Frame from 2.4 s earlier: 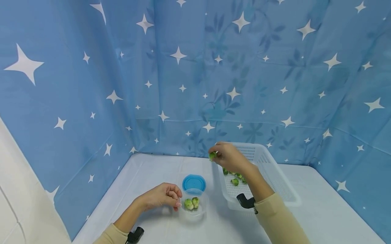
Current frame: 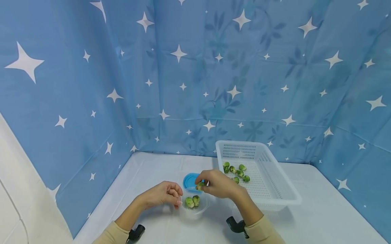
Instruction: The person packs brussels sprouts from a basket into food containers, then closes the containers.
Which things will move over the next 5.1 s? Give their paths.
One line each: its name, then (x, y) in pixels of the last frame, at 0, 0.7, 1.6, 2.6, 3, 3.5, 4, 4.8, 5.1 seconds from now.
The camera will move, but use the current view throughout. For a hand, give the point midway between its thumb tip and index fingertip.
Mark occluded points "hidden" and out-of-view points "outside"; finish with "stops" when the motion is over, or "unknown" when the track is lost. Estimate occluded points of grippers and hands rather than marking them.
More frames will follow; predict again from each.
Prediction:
green brussels sprout: (200, 186) (198, 194) (197, 202) (199, 207) stops
right hand: (201, 189) (198, 196) (200, 204) (199, 207) stops

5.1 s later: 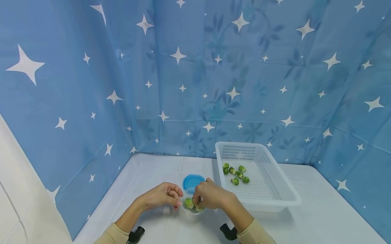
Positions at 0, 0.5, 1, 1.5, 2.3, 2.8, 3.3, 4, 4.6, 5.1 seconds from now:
right hand: (200, 209) (197, 200) (198, 181) (206, 162) (222, 146) (227, 145) (229, 147) (230, 157) (230, 164) (229, 168)

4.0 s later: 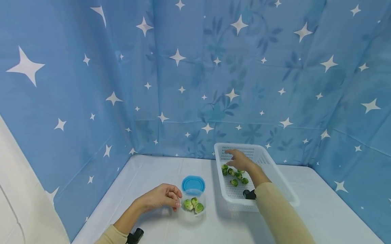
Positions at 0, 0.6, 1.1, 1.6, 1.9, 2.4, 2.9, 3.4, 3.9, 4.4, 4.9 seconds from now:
green brussels sprout: (225, 167) (225, 167) (225, 167) (225, 167) (226, 170) (227, 171) (229, 173) (229, 171) (229, 165) (227, 157) (221, 149)
right hand: (229, 158) (229, 165) (228, 169) (229, 169) (229, 172) (230, 172) (230, 173) (229, 171) (229, 164) (227, 155) (221, 148)

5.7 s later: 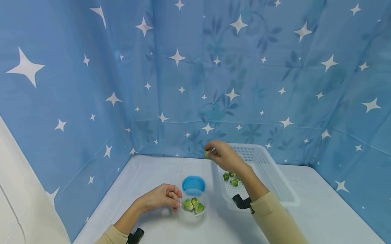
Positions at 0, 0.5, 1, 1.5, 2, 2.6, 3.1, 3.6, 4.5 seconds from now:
green brussels sprout: (208, 155) (201, 165) (198, 172) (197, 178) (195, 186) (194, 194) (192, 200) (191, 204) (192, 210)
right hand: (208, 154) (202, 165) (199, 173) (197, 180) (194, 186) (194, 194) (193, 201) (192, 206) (192, 211)

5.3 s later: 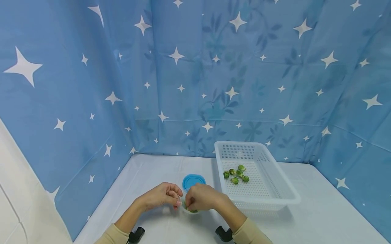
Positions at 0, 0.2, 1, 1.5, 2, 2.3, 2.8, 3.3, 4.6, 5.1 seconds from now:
right hand: (190, 211) (191, 211) (192, 210) (193, 211) (195, 209) (197, 208) (196, 204) (197, 186) (218, 153) (226, 151)

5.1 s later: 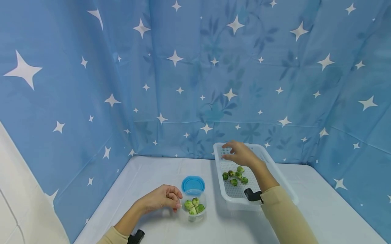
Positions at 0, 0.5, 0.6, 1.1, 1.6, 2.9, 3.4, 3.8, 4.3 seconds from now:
green brussels sprout: (240, 169) (240, 169) (240, 169) (240, 169) (240, 169) (240, 171) (240, 168) (239, 165) (233, 156)
right hand: (225, 153) (229, 156) (230, 157) (232, 161) (236, 165) (241, 170) (243, 169) (240, 166) (235, 157)

